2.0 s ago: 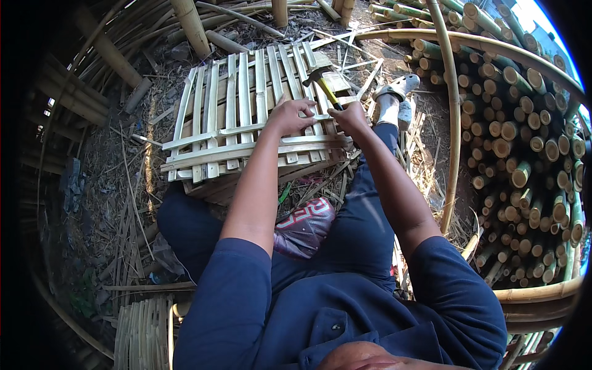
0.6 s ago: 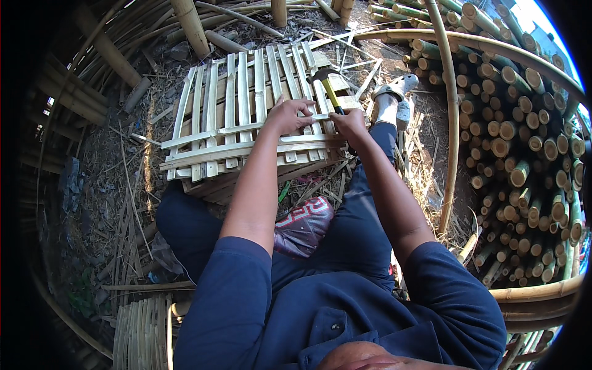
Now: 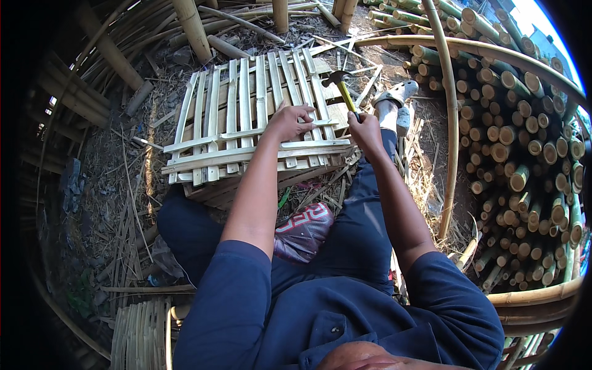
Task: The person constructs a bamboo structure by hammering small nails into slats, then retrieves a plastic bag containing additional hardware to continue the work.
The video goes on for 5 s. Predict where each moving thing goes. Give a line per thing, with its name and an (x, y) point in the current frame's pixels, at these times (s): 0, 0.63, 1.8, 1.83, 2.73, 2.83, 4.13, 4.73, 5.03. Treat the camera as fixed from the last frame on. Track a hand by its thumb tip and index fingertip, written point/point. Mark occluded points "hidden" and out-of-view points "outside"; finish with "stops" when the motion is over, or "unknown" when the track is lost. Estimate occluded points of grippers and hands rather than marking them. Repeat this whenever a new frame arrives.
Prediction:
claw hammer with yellow and black handle: (348, 98) (351, 136) (353, 136) (352, 136) (359, 132) (366, 129) (349, 129) (354, 126) (351, 134)
right hand: (348, 115)/(351, 124) (358, 158)/(356, 138) (356, 162)/(356, 140) (356, 162)/(356, 140) (358, 150)/(365, 136) (363, 143)/(369, 131) (358, 155)/(356, 130) (357, 155)/(358, 130) (356, 160)/(356, 138)

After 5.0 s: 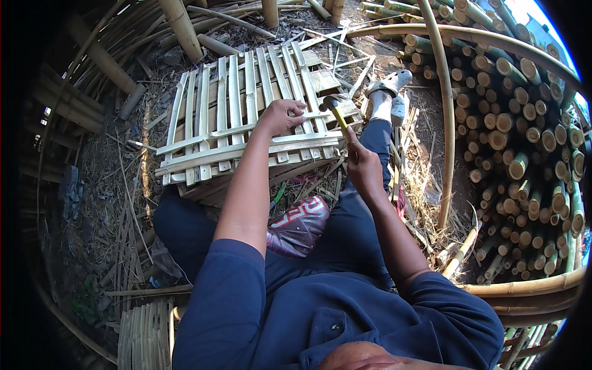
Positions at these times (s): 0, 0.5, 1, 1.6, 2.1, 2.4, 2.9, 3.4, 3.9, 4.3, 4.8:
claw hammer with yellow and black handle: (343, 125) (347, 116) (344, 125) (340, 123) (344, 122) (355, 111) (344, 122) (356, 107) (343, 122) (340, 119) (345, 116)
right hand: (349, 152)/(348, 130) (353, 149)/(355, 120) (350, 150)/(349, 129) (348, 152)/(346, 127) (351, 147)/(349, 128) (357, 140)/(360, 116) (353, 143)/(350, 127) (356, 136)/(360, 112) (350, 146)/(349, 124) (350, 142)/(348, 119) (350, 147)/(351, 123)

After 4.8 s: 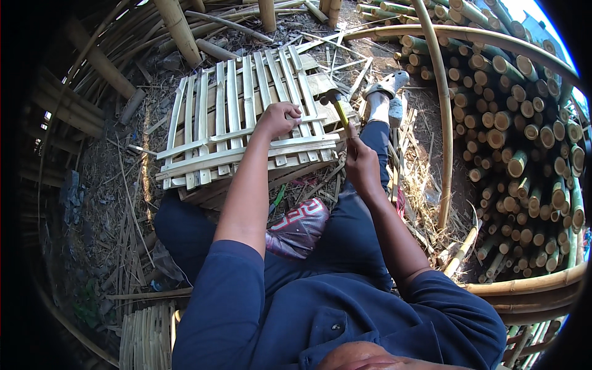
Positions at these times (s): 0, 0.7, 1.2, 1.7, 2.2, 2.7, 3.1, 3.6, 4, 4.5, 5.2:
claw hammer with yellow and black handle: (343, 118) (365, 106) (340, 127) (349, 108) (341, 121) (349, 108) (349, 122) (340, 125) stops
right hand: (348, 149)/(349, 125) (357, 138)/(361, 114) (348, 149)/(348, 129) (351, 139)/(354, 117) (349, 145)/(348, 125) (352, 134)/(356, 112) (353, 148)/(352, 128) (348, 147)/(348, 127) (348, 156)/(348, 127) (347, 151)/(346, 129) (346, 150)/(346, 128)

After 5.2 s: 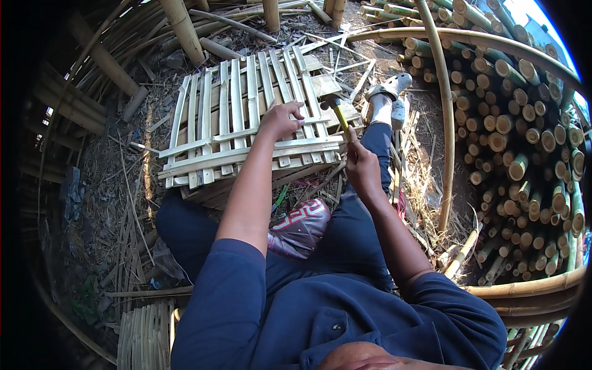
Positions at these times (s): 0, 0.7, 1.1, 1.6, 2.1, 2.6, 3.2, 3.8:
claw hammer with yellow and black handle: (343, 123) (367, 105) (352, 123) (353, 116) (350, 122) (344, 129) (351, 125) (353, 122)
right hand: (349, 151)/(349, 130) (359, 138)/(365, 113) (354, 148)/(356, 129) (358, 148)/(360, 121) (353, 150)/(356, 130) (353, 152)/(352, 130) (355, 152)/(357, 132) (357, 143)/(364, 122)

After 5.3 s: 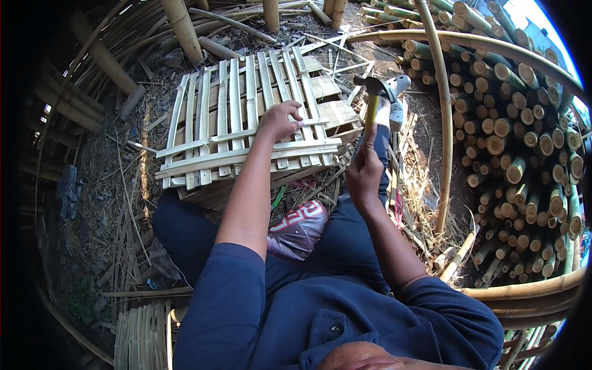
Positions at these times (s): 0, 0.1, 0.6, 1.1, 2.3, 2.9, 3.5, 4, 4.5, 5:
claw hammer with yellow and black handle: (371, 117) (345, 133) (338, 133) (353, 111) (364, 113) (339, 134) (345, 124) (344, 141) (345, 141) (356, 138)
right hand: (354, 154)/(364, 125) (348, 160)/(350, 136) (345, 162)/(346, 135) (352, 149)/(357, 118) (356, 148)/(370, 118) (345, 163)/(345, 138) (350, 163)/(353, 129) (327, 149)/(333, 161) (328, 158)/(332, 162) (345, 151)/(345, 158)

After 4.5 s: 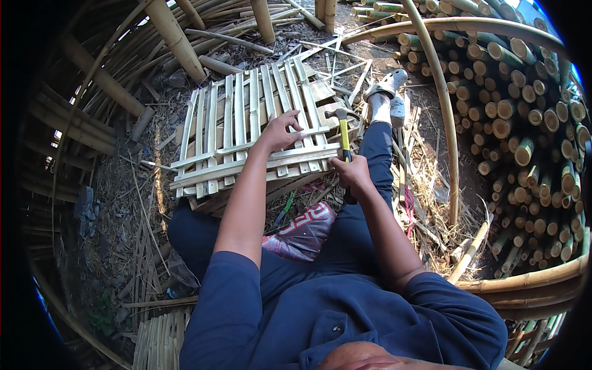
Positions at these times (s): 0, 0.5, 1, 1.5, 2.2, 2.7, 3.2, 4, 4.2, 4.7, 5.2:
claw hammer with yellow and black handle: (345, 141) (354, 137) (351, 135) (343, 141) (339, 139) (343, 141) (358, 126) (337, 139) (353, 121) (340, 142) (352, 123)
left hand: (304, 137)/(298, 134) (305, 138)/(299, 136) (306, 133)/(298, 135) (305, 136)/(299, 135) (305, 136)/(299, 136) (303, 129)/(295, 126) (291, 121)/(283, 103) (290, 121)/(288, 104) (291, 121)/(289, 104) unknown
right hand: (330, 160)/(335, 163) (345, 151)/(346, 157) (357, 162)/(357, 140) (351, 167)/(350, 145) (349, 169)/(346, 141) (350, 170)/(348, 147) (357, 164)/(357, 135) (350, 165)/(346, 142) (355, 161)/(355, 129) (351, 168)/(348, 146) (356, 157)/(356, 131)

